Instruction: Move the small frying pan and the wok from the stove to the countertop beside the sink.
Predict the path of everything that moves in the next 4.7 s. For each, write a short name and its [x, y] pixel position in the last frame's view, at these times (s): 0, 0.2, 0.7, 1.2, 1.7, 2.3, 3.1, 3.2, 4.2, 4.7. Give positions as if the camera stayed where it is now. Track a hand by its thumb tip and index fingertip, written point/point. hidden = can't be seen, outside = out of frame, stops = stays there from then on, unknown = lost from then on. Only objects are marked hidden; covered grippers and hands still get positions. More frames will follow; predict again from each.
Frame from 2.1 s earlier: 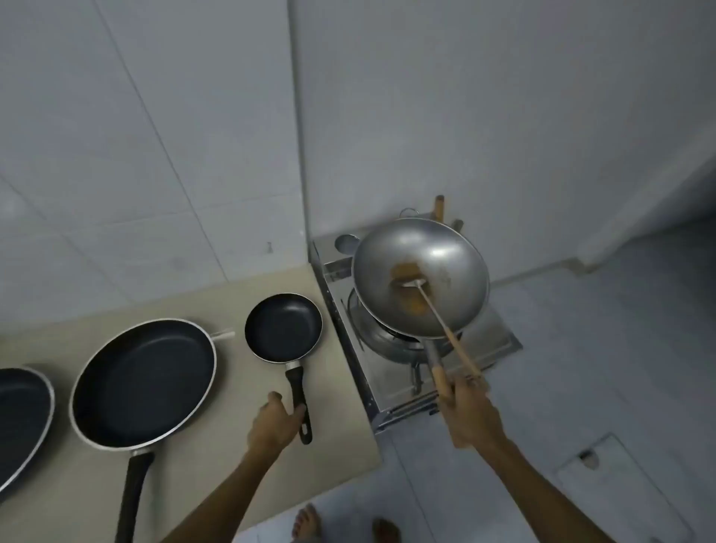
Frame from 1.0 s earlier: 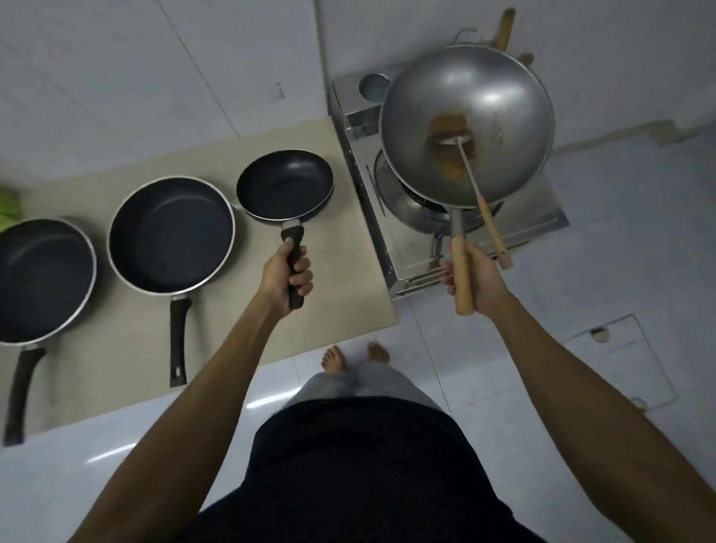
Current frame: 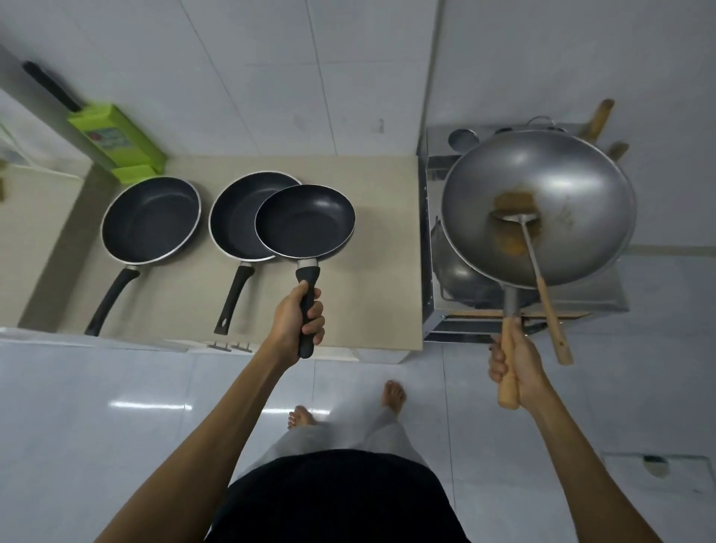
small black frying pan: [305, 222] [263, 230] [12, 306] outside outside outside outside outside outside outside
steel wok with wooden handle and spatula: [538, 208] [505, 206] [292, 209] [105, 231] outside outside outside outside outside outside
left hand: [308, 284]/[318, 299] [269, 295]/[280, 309] [43, 376]/[55, 388] outside outside outside outside outside outside outside
right hand: [512, 317]/[497, 342] [486, 326]/[471, 353] [297, 344]/[291, 378] [122, 342]/[152, 369] outside outside outside outside outside outside

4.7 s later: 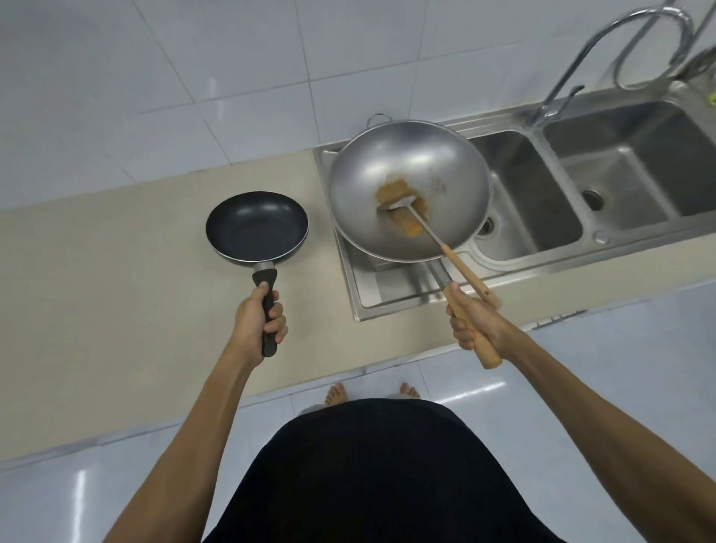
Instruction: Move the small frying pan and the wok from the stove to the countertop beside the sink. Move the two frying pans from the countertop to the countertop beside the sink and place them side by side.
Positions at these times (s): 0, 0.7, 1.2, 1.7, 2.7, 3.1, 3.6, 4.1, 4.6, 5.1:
small black frying pan: [257, 227] [255, 210] [260, 216] [267, 214] [268, 225] stops
steel wok with wooden handle and spatula: [409, 191] [398, 185] [402, 190] [403, 190] [401, 190] [387, 187] stops
left hand: [267, 285]/[277, 299] [256, 264]/[263, 276] [265, 270]/[273, 282] [273, 268]/[281, 281] [280, 287]/[269, 287] [312, 258]/[288, 238] [514, 257]/[485, 228] outside outside outside
right hand: [449, 280]/[453, 314] [412, 293]/[429, 312] [427, 313]/[438, 318] [432, 308]/[441, 315] [441, 322]/[453, 311] [492, 325]/[504, 340] [647, 307]/[652, 316] outside outside outside

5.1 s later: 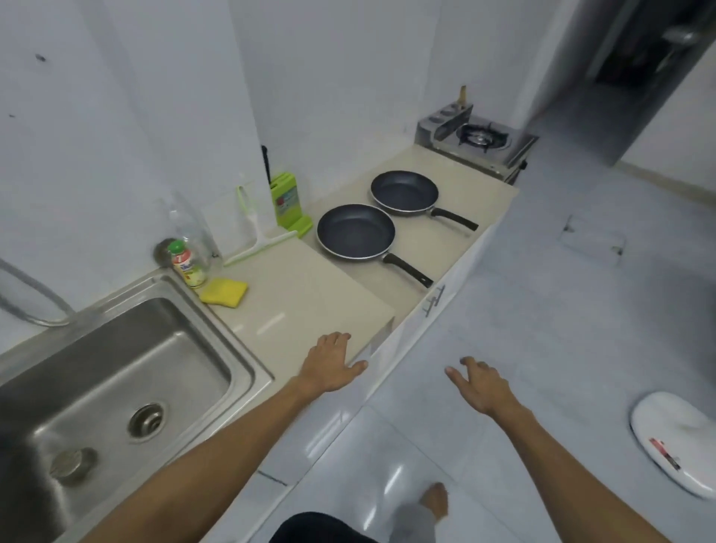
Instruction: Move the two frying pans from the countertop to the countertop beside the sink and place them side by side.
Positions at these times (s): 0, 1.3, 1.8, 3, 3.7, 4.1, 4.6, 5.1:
large black frying pan with silver rim: [356, 232] [356, 235] [360, 222] [349, 214] [250, 388] outside outside hidden
large black frying pan with silver rim: [404, 191] [404, 191] [407, 191] [401, 169] [317, 241] [210, 340] outside outside
left hand: [366, 360]/[345, 333] [422, 257]/[423, 257] [416, 224]/[426, 226] [427, 219]/[437, 225] [391, 374]/[407, 369] outside/[323, 531] outside unknown
right hand: [450, 366]/[465, 363] [483, 222]/[483, 219] [451, 207]/[454, 219] [454, 181]/[467, 191] [407, 258]/[428, 270] [324, 342]/[352, 353] [71, 524]/[116, 532] outside

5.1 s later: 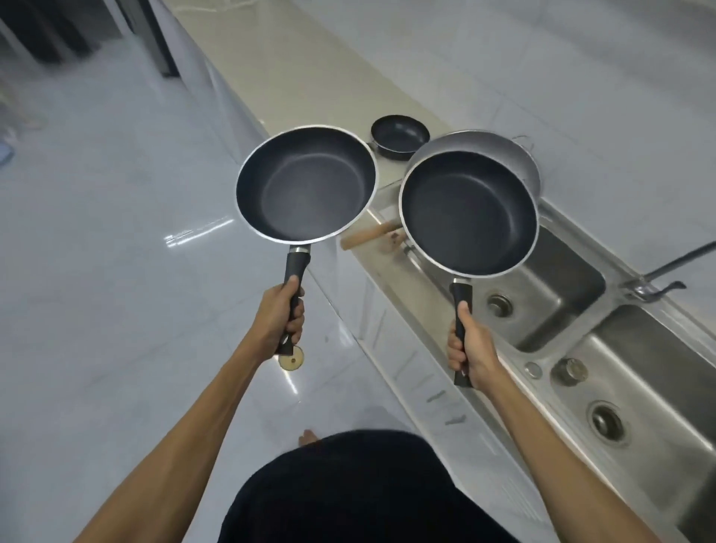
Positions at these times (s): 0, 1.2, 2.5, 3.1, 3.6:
large black frying pan with silver rim: [307, 185] [236, 39] [296, 22] [306, 29] [310, 35]
large black frying pan with silver rim: [469, 214] [324, 76] [336, 62] stops
left hand: [296, 278]/[300, 299] [216, 87]/[214, 96] [265, 47]/[259, 52] [272, 53]/[266, 59] [274, 63]/[268, 66]
right hand: [459, 303]/[457, 333] [307, 119]/[300, 134] [309, 97]/[296, 104] stops

